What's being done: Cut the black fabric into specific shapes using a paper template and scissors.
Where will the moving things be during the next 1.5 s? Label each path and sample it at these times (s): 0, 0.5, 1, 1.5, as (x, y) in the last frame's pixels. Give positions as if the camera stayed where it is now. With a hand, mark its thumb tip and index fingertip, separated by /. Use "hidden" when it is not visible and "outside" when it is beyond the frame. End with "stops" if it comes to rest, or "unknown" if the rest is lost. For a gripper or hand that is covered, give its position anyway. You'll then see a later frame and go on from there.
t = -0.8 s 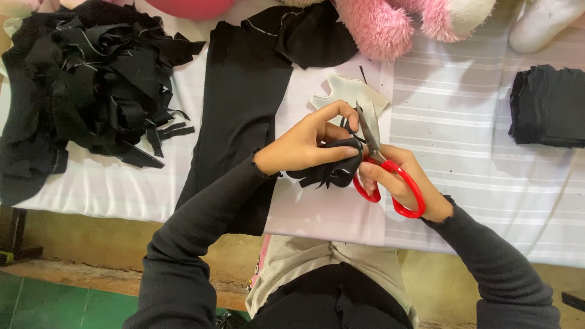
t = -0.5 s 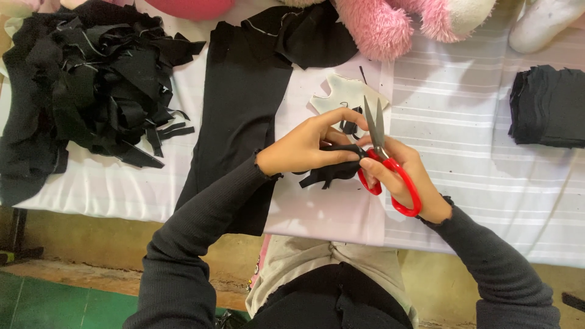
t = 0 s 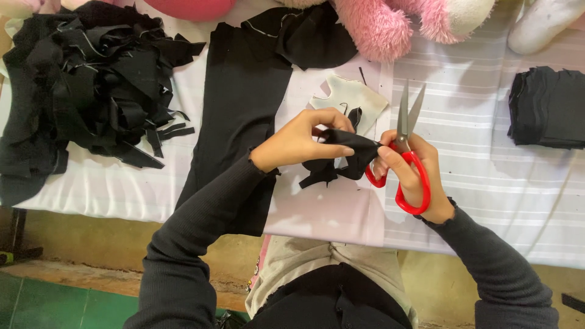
red-handled scissors: (401, 146) (378, 160) stops
small black fabric piece: (346, 154) (339, 154) (338, 142) (322, 112)
left hand: (351, 152)/(347, 142) (343, 122)/(352, 116) (357, 149)/(359, 121) (341, 110)/(337, 76)
right hand: (383, 149)/(380, 147) (362, 167)/(362, 170) (367, 163)/(361, 159) (373, 166)/(354, 162)

